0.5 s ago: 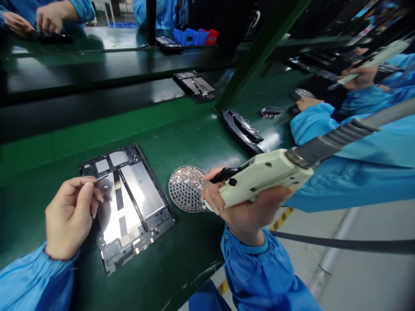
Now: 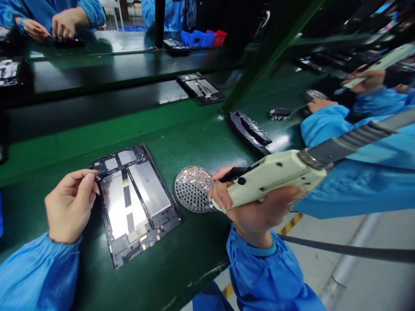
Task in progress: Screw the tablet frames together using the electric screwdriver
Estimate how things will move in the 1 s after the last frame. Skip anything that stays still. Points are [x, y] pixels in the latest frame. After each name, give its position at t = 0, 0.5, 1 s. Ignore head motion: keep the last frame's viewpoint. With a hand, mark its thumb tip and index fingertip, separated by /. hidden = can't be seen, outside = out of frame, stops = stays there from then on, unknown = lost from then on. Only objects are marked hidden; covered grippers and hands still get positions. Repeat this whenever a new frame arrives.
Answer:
cream electric screwdriver: [272, 177] [239, 168] [177, 152]
small thin metal bracket: [102, 174] [76, 161] [100, 165]
left hand: [95, 176]/[95, 174] [69, 164]/[73, 167] [93, 166]/[96, 168]

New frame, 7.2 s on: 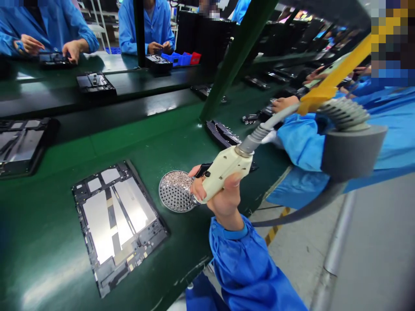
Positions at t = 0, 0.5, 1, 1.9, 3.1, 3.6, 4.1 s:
cream electric screwdriver: [224, 171] [188, 199] [126, 247] hidden [213, 174] [149, 159] [82, 144]
small thin metal bracket: hidden hidden outside [134, 208] [121, 207] [86, 186] [91, 186]

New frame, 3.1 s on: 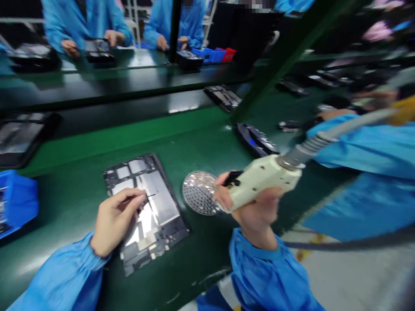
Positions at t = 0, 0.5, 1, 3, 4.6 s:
cream electric screwdriver: [259, 180] [167, 162] [55, 140] [182, 207] [185, 152]
black and silver tablet frame: [145, 210] [145, 210] [145, 210] hidden [180, 99]
small thin metal bracket: [150, 196] [116, 171] [120, 172] hidden hidden
left hand: [146, 195]/[144, 196] [113, 171]/[113, 174] [117, 174]/[115, 176] unknown

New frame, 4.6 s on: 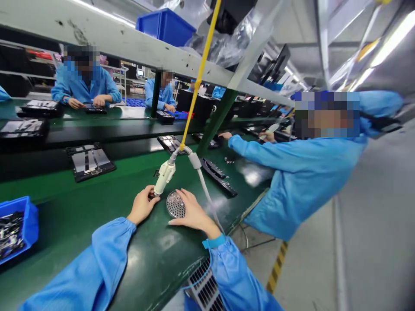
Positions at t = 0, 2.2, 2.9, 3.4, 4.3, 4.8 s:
round perforated metal screw tray: [176, 205] [141, 238] [138, 230] [144, 233] [149, 236] [148, 238]
left hand: [157, 199]/[157, 190] [117, 204]/[127, 202] [130, 198]/[138, 199] [133, 199]/[140, 200] [141, 204]/[150, 206] [139, 203]/[148, 206]
right hand: [171, 223]/[176, 192] [133, 263]/[132, 228] [135, 241]/[134, 219] [137, 265]/[138, 228] [141, 294]/[142, 244] [143, 271]/[141, 237]

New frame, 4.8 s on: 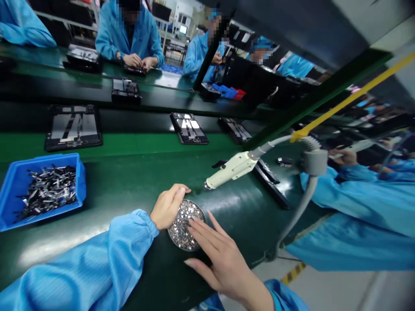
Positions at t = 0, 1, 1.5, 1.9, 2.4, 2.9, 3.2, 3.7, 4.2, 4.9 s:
round perforated metal screw tray: [187, 225] [195, 217] [200, 227] [210, 219] [213, 220] [207, 217] [211, 217] [209, 216] [210, 218] [206, 215]
left hand: [182, 186]/[188, 190] [197, 207]/[192, 190] [191, 208]/[191, 192] [209, 214]/[203, 192] [210, 227]/[208, 206] [208, 244]/[207, 213] [212, 245]/[212, 216] [208, 248]/[210, 223] [192, 239]/[201, 216] [175, 194]/[179, 179]
right hand: [181, 257]/[181, 222] [180, 240]/[190, 190] [186, 243]/[195, 194] [188, 240]/[205, 194] [197, 242]/[216, 201] [203, 236]/[224, 200] [207, 236]/[226, 201] [204, 242]/[222, 202] [206, 250]/[207, 192] [203, 251]/[193, 196]

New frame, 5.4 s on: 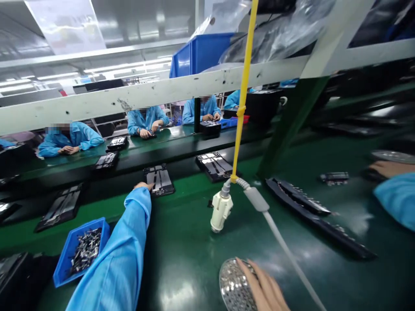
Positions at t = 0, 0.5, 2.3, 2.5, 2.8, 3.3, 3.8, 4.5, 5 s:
cream electric screwdriver: [220, 210] [220, 210] [245, 213] [244, 213] [244, 236] [200, 296] [212, 307] [278, 236] [268, 228]
round perforated metal screw tray: [226, 268] [240, 263] [241, 257] stops
black and silver tablet frame: [159, 180] [156, 177] [183, 271] stops
small thin metal bracket: hidden hidden hidden hidden hidden hidden hidden [183, 252] [161, 229]

